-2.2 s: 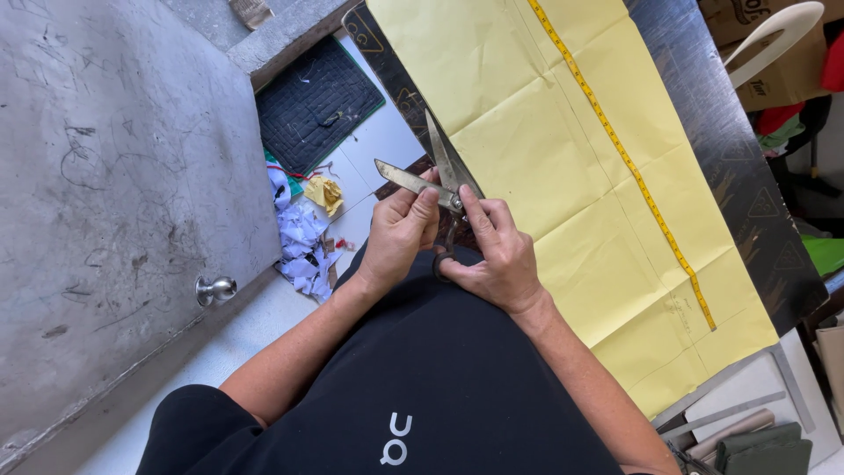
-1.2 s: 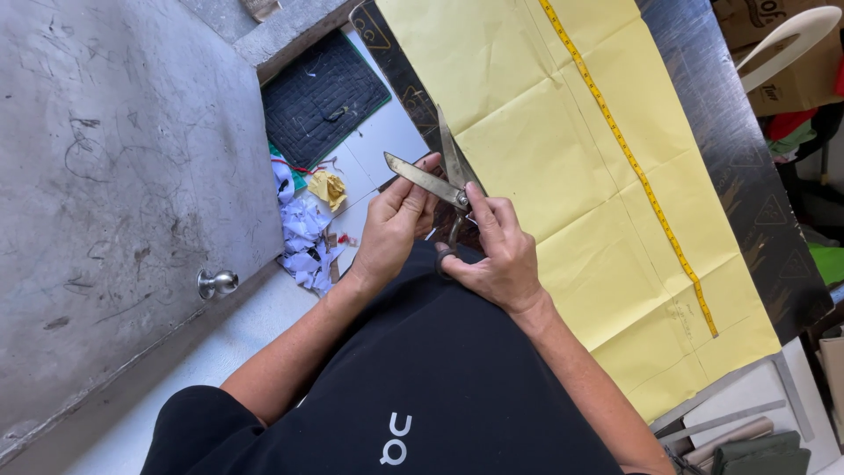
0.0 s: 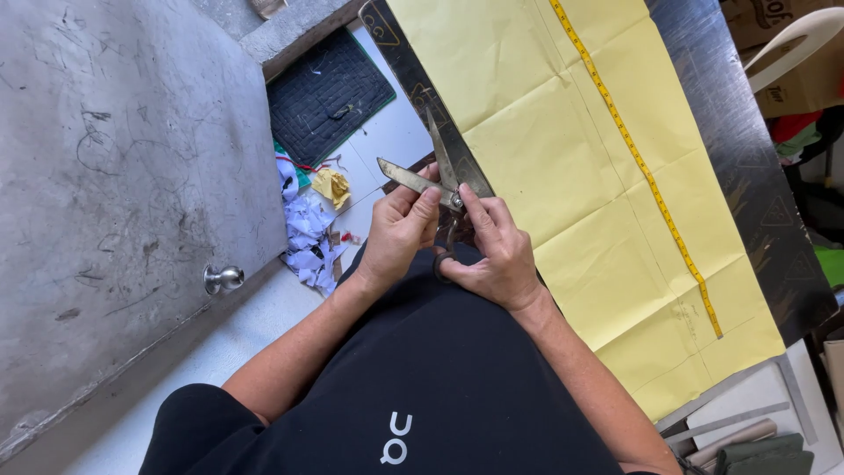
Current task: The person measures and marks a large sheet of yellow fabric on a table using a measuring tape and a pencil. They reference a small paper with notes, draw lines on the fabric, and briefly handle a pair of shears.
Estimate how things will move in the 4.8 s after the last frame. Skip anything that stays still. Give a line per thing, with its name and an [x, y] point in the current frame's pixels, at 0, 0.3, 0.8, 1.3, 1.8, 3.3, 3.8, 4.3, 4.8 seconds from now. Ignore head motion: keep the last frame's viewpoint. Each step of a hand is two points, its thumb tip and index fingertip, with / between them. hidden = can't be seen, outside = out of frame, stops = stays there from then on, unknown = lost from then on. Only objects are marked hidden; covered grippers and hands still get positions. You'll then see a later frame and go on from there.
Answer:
metal tailor's shears: [454, 202] [452, 205] [482, 189] [453, 198] [454, 202] [454, 200] [449, 200] [462, 192] [456, 193]
left hand: [434, 188]/[446, 167] [430, 193]/[444, 175] [418, 184]/[441, 172] [428, 195]/[438, 161] [430, 190]/[438, 181] [431, 191]/[438, 175] [429, 190]/[439, 166] [426, 184]/[441, 183] [414, 184]/[436, 164]
right hand: [442, 247]/[464, 186] [440, 248]/[462, 189] [449, 231]/[492, 172] [438, 242]/[462, 183] [439, 241]/[461, 187] [440, 239]/[462, 185] [436, 245]/[459, 187] [441, 231]/[475, 177] [436, 238]/[464, 181]

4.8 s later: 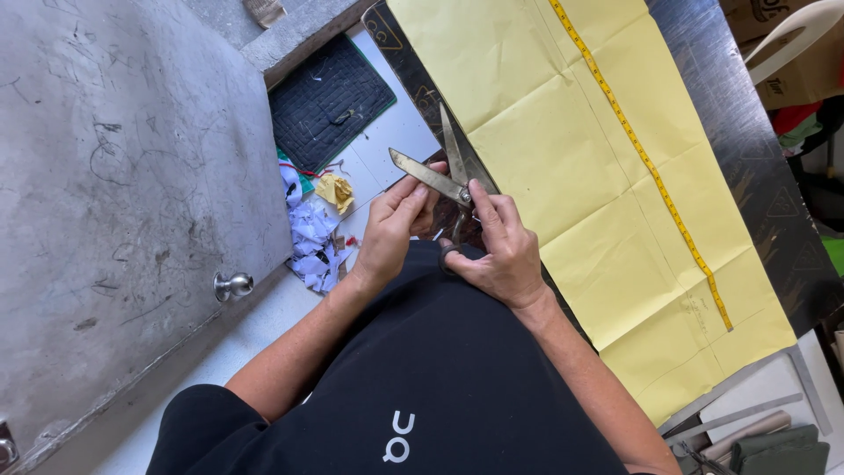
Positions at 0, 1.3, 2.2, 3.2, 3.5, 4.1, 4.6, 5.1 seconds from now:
metal tailor's shears: [464, 194] [453, 201] [469, 190] [458, 188] [456, 189] [613, 289] [661, 452] [657, 451]
orange pencil: hidden hidden hidden hidden hidden [427, 199] [572, 280] [670, 382]
left hand: [422, 186]/[443, 166] [428, 189]/[443, 202] [418, 174]/[443, 165] [430, 174]/[444, 190] [428, 178]/[445, 183] [448, 171]/[449, 177] [585, 269]/[583, 263] [659, 357]/[651, 359]
right hand: [445, 239]/[472, 181] [440, 244]/[460, 184] [449, 232]/[482, 174] [442, 233]/[467, 175] [441, 231]/[468, 173] [578, 309]/[617, 294] [630, 452]/[656, 452] [684, 386]/[693, 372]

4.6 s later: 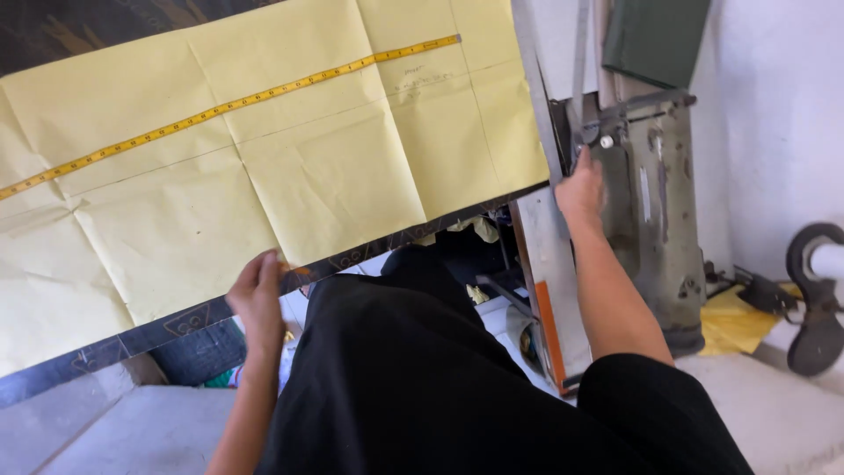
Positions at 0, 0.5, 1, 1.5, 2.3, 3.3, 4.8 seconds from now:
metal tailor's shears: [580, 142] [571, 164] stops
orange pencil: [285, 268] [463, 155] hidden hidden hidden [503, 138] hidden
yellow measuring tape: [191, 121] [191, 121] [189, 129] [242, 178] [228, 177] [260, 202] [248, 204]
left hand: [272, 255]/[271, 248] [436, 151]/[443, 152] [359, 69]/[338, 45] [265, 150]/[257, 154] [124, 227]/[83, 195] [458, 130]/[447, 141] [452, 126]/[436, 136]
right hand: [569, 177]/[580, 147] [458, 155]/[452, 130] [442, 56]/[431, 28] [438, 59]/[429, 44] [463, 53]/[462, 51] [497, 132]/[493, 118] [480, 148]/[476, 114]

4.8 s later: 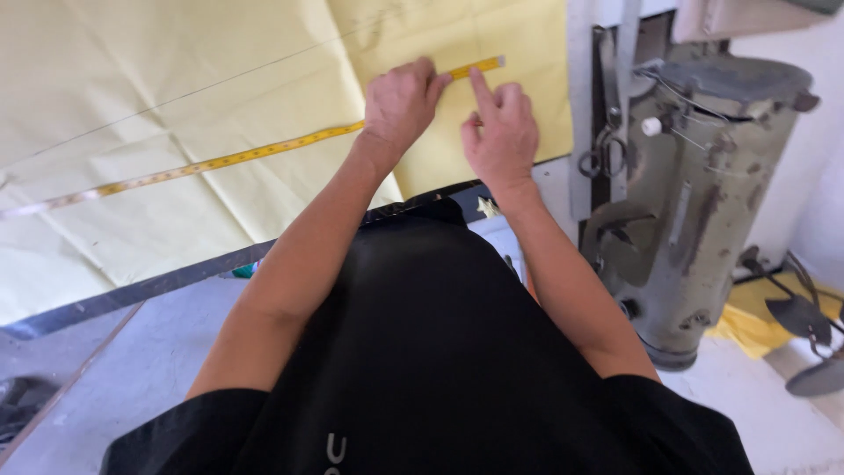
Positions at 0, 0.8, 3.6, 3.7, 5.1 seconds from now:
yellow measuring tape: [198, 168] [193, 185] [199, 166] [196, 167] [182, 178]
left hand: [444, 76]/[422, 88] [179, 153]/[167, 173] outside [88, 138]/[76, 129] [293, 166]/[263, 128]
right hand: [477, 117]/[473, 71] [473, 122]/[467, 77] [463, 130]/[458, 87] [464, 129]/[461, 85] [488, 113]/[480, 91]

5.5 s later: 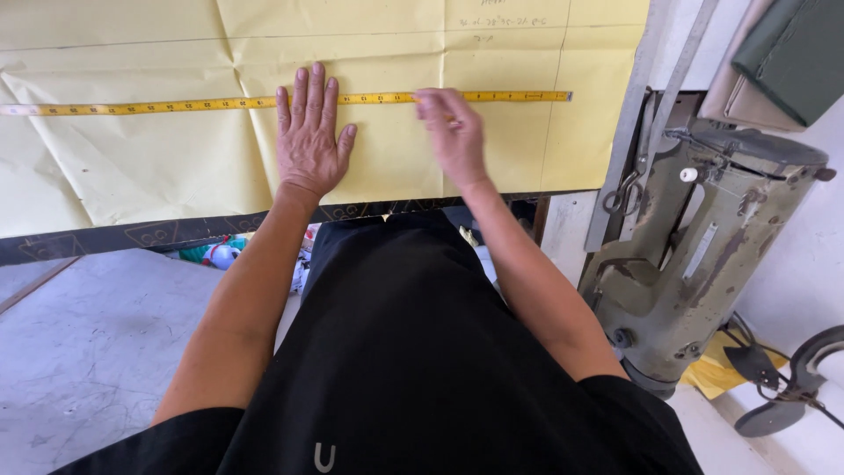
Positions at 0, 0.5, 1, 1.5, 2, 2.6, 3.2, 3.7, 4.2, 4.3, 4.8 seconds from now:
orange pencil: [448, 119] [449, 114] [447, 115] [459, 114] [560, 110] [566, 114] [454, 114] [447, 110] [449, 110] [447, 109] [396, 140]
yellow measuring tape: [244, 103] [241, 103] [242, 102] [254, 99] [289, 91] [300, 90] [242, 99] stops
right hand: [427, 100]/[415, 98] [430, 105]/[425, 105] [430, 105]/[426, 107] [444, 101]/[437, 93] [541, 119]/[547, 97] [551, 124]/[551, 103] [440, 110]/[435, 94] [428, 103]/[423, 101] [430, 103]/[424, 103] [431, 103]/[424, 103] [384, 120]/[371, 100]

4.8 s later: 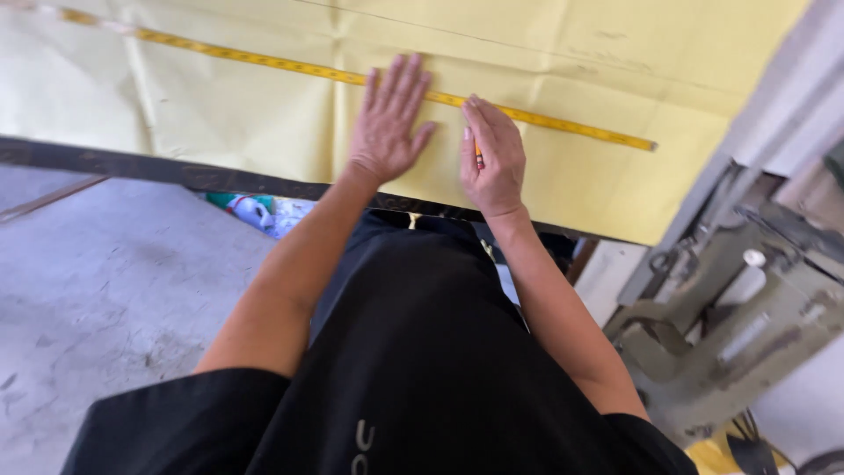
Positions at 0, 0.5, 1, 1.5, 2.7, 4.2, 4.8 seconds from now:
orange pencil: [477, 149] [450, 151] [437, 129] [288, 79] [258, 93] [239, 96] [128, 57]
yellow measuring tape: [336, 75] [327, 75] [249, 56] [251, 55] [231, 50] [175, 50] [203, 53]
left hand: [438, 121]/[429, 68] [351, 102]/[328, 49] [219, 79]/[194, 26] [221, 76]/[194, 24] [223, 76]/[193, 19] [10, 21]/[4, 34] [27, 17]/[21, 25]
right hand: [471, 127]/[465, 105] [442, 130]/[440, 103] [429, 118]/[431, 94] [274, 72]/[266, 66] [246, 80]/[244, 56] [231, 84]/[235, 62] [113, 40]/[105, 28]

